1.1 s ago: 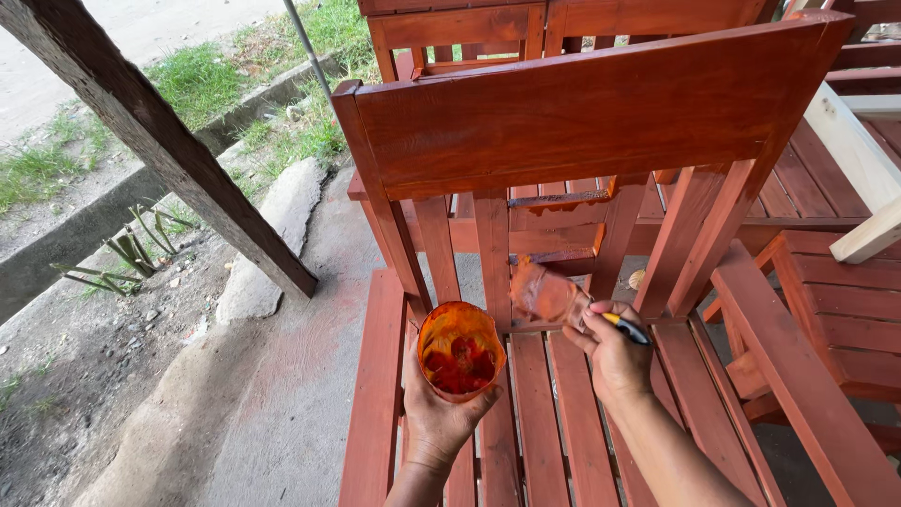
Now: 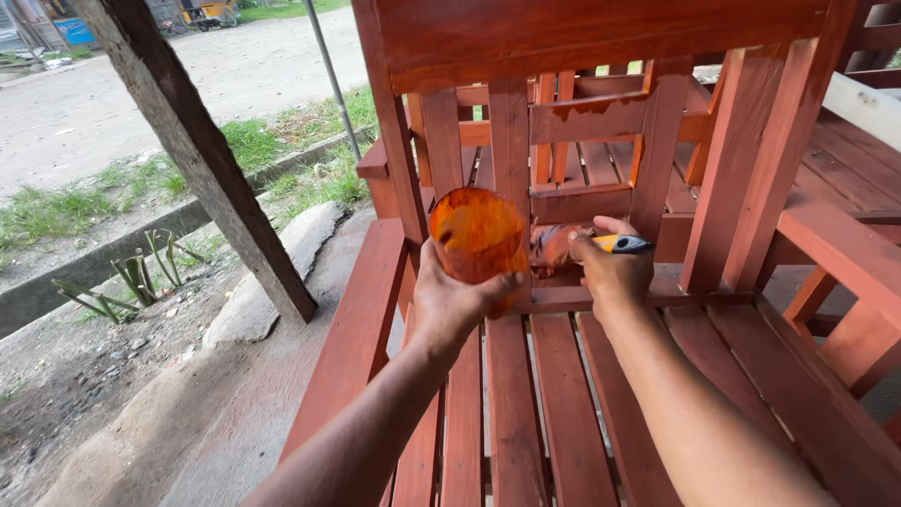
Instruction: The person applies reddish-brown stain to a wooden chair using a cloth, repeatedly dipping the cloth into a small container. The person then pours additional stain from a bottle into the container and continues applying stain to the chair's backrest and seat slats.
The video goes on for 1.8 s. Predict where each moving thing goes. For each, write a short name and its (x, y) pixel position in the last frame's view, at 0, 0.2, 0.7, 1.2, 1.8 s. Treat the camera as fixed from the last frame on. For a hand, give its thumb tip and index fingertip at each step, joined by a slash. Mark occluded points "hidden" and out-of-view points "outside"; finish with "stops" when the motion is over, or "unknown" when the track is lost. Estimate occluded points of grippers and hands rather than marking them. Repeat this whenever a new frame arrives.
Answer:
orange-stained plastic container: (479, 246) (481, 235) (480, 230) stops
paintbrush with yellow and black handle: (580, 245) (573, 245) (551, 265) (593, 245) (598, 244)
left hand: (518, 273)/(460, 230) (518, 267)/(460, 220) (516, 266)/(455, 208) stops
right hand: (571, 227)/(586, 219) (549, 220)/(561, 209) (542, 268)/(537, 248) (566, 264)/(560, 265) (582, 275)/(566, 264)

